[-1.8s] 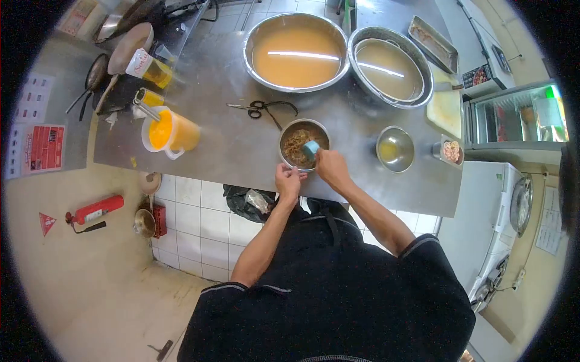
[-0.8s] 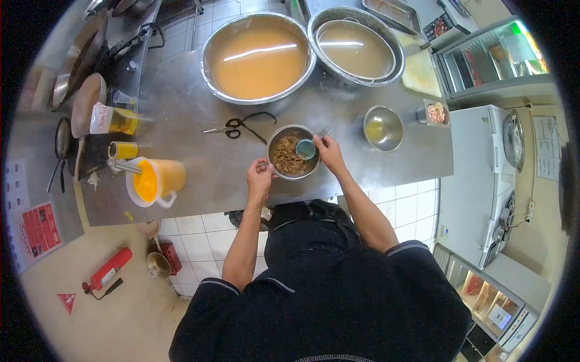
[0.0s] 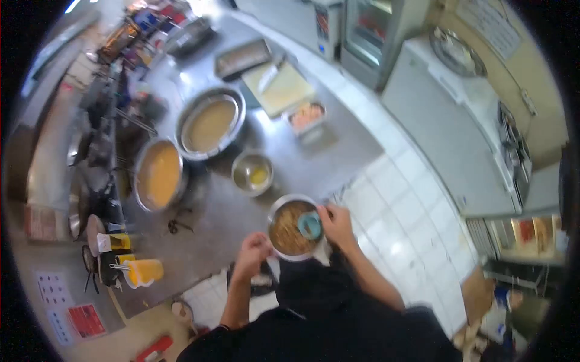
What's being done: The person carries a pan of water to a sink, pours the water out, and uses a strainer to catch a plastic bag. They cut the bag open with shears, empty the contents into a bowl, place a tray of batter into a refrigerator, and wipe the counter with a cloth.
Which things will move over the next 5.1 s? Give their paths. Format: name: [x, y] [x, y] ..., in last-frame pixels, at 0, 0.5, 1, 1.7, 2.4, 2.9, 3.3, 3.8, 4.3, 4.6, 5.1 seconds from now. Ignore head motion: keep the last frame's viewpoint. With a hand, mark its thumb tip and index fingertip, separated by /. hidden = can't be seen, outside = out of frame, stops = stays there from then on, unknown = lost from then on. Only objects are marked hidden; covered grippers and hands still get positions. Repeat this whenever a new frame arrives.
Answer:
steel bowl of brown shredded food: [295, 227] [413, 166] [441, 92] [374, 22] outside outside outside outside outside outside outside
light blue measuring scoop: [310, 224] [418, 171] [447, 105] [381, 30] outside outside outside outside outside outside outside
left hand: [269, 243]/[268, 239] [388, 174]/[385, 170] [424, 90]/[422, 91] [364, 24]/[362, 27] outside outside outside outside outside outside outside
right hand: [320, 206]/[325, 215] [432, 155]/[428, 164] [456, 93]/[457, 101] [381, 20]/[384, 24] outside outside outside outside outside outside outside

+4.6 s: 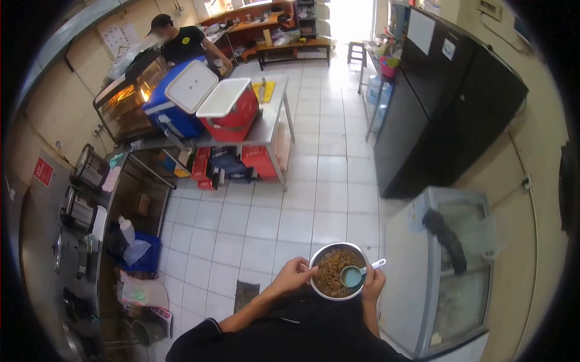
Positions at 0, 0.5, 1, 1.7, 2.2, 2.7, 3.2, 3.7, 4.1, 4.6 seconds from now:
steel bowl of brown shredded food: [339, 271] [328, 89] [320, 48] [284, 26] [260, 23] [241, 27] [219, 47] [203, 60] stops
light blue measuring scoop: [353, 276] [343, 109] [335, 63] [291, 31] [265, 26] [243, 29] [220, 48] [203, 60] stops
left hand: [316, 269]/[311, 268] [321, 127]/[318, 132] [320, 66]/[317, 72] [286, 43]/[286, 46] [265, 43]/[265, 46] [245, 47]/[247, 49] [227, 68]/[226, 70] [213, 82]/[211, 85] [214, 78]/[214, 81] [223, 77]/[222, 81]
right hand: [371, 267]/[365, 275] [357, 123]/[356, 130] [349, 71]/[347, 75] [297, 37]/[300, 40] [270, 36]/[272, 38] [244, 45]/[246, 47] [220, 65]/[222, 67] [202, 80]/[204, 82] [202, 80]/[204, 82] [229, 77]/[230, 77]

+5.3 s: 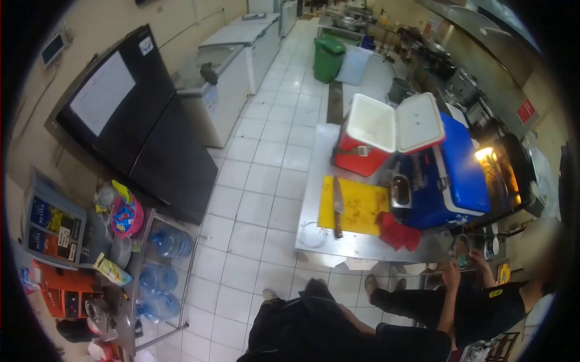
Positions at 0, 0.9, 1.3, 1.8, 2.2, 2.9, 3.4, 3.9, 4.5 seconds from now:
left hand: [250, 310]/[252, 314] [194, 147]/[196, 151] [243, 23]/[248, 20] unknown
right hand: [333, 311]/[333, 311] [208, 72]/[206, 74] [275, 114]/[278, 118] unknown

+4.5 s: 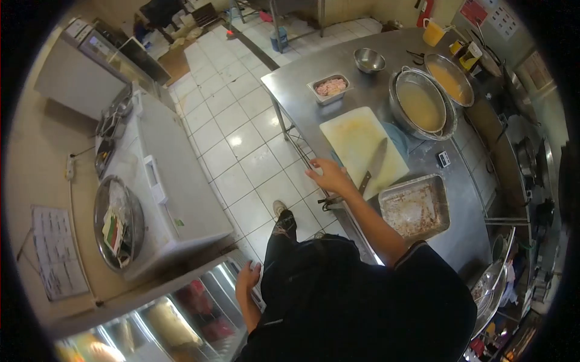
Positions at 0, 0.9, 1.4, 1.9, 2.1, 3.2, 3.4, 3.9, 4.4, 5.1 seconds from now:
chef's knife with dark handle: [374, 167] [370, 159] [324, 98] [317, 97] [318, 97] [339, 111] [358, 134] [313, 41] stops
small steel pan of raw meat: [330, 88] [330, 88] [332, 90] [332, 93] [333, 94] [332, 92] [332, 92] [330, 92] [318, 95] [326, 100]
left hand: [260, 263]/[250, 259] [303, 90]/[303, 89] [311, 91]/[311, 93] [311, 94]/[308, 95] [311, 95]/[309, 95] [311, 94]/[308, 95] [311, 94]/[309, 96] [312, 93]/[312, 92] [298, 93]/[301, 90] [319, 80]/[323, 83]
right hand: [309, 174]/[313, 164] [361, 167]/[364, 172] [315, 106]/[310, 110] [309, 101]/[307, 108] [310, 100]/[309, 107] [334, 109]/[339, 115] [344, 142]/[349, 147] [342, 116]/[347, 119] [312, 103]/[312, 107] [309, 90]/[313, 94]

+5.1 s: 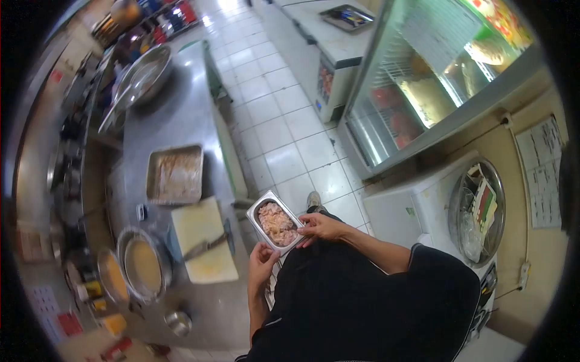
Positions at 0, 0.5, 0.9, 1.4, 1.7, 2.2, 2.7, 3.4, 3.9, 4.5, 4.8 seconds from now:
small steel pan of raw meat: [276, 223] [278, 230] [267, 225] [277, 213] [292, 213] [282, 212] [344, 184] [421, 146] [425, 144] [413, 153] hidden
glass refrigerator door: [426, 86] [426, 86] [426, 86] [426, 86] [430, 156] [433, 235] [396, 319] [393, 308] [408, 314] [414, 322] [410, 326]
left hand: [278, 251]/[273, 247] [231, 191]/[231, 183] [255, 58]/[232, 23] [353, 85]/[351, 43] [408, 102]/[411, 70] [345, 216]/[354, 225] [313, 318]/[322, 322] [297, 337]/[301, 339] [295, 328]/[296, 331] [292, 312]/[291, 316] [282, 299]/[281, 303]
right hand: [299, 230]/[293, 228] [284, 262]/[285, 260] [257, 251]/[259, 251] [255, 229]/[259, 232] [267, 226]/[273, 226] [263, 223]/[267, 222] [311, 205]/[310, 203] [421, 163]/[418, 162] [422, 169]/[425, 172] [356, 231]/[349, 230] [383, 286]/[378, 277]

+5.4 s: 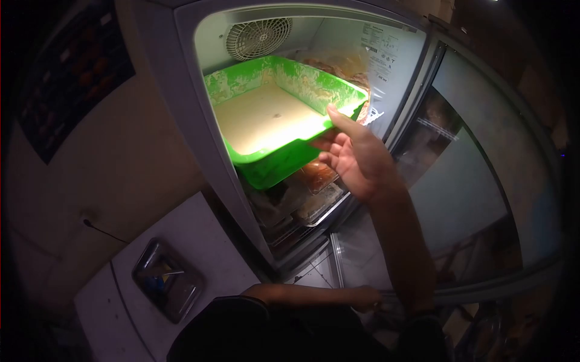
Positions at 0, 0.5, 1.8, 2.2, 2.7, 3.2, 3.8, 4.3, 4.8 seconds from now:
glass refrigerator door: [453, 199] [457, 204] [457, 204] [457, 204] [457, 204] [457, 204] [457, 204] [467, 257] [354, 249]
green plastic tub of batter: [279, 119] [335, 167] [261, 359] [235, 319] [218, 279] [191, 244] [196, 248] stops
steel tray with utensils and blue packet: [168, 280] [168, 280] [168, 280] [168, 280] [168, 279] [160, 283] [166, 292] stops
left hand: [375, 310]/[380, 307] [328, 289]/[323, 277] outside/[218, 339] [213, 332]/[203, 314] [190, 300]/[193, 298] [182, 313]/[180, 308] [266, 343]/[266, 342] [321, 344]/[318, 341] outside
right hand: [337, 107]/[322, 115] [429, 172]/[424, 164] outside [252, 354]/[254, 353] [237, 310]/[239, 312] [199, 270]/[201, 273] [421, 360]/[417, 360] [492, 302]/[481, 285] [346, 343]/[361, 328]

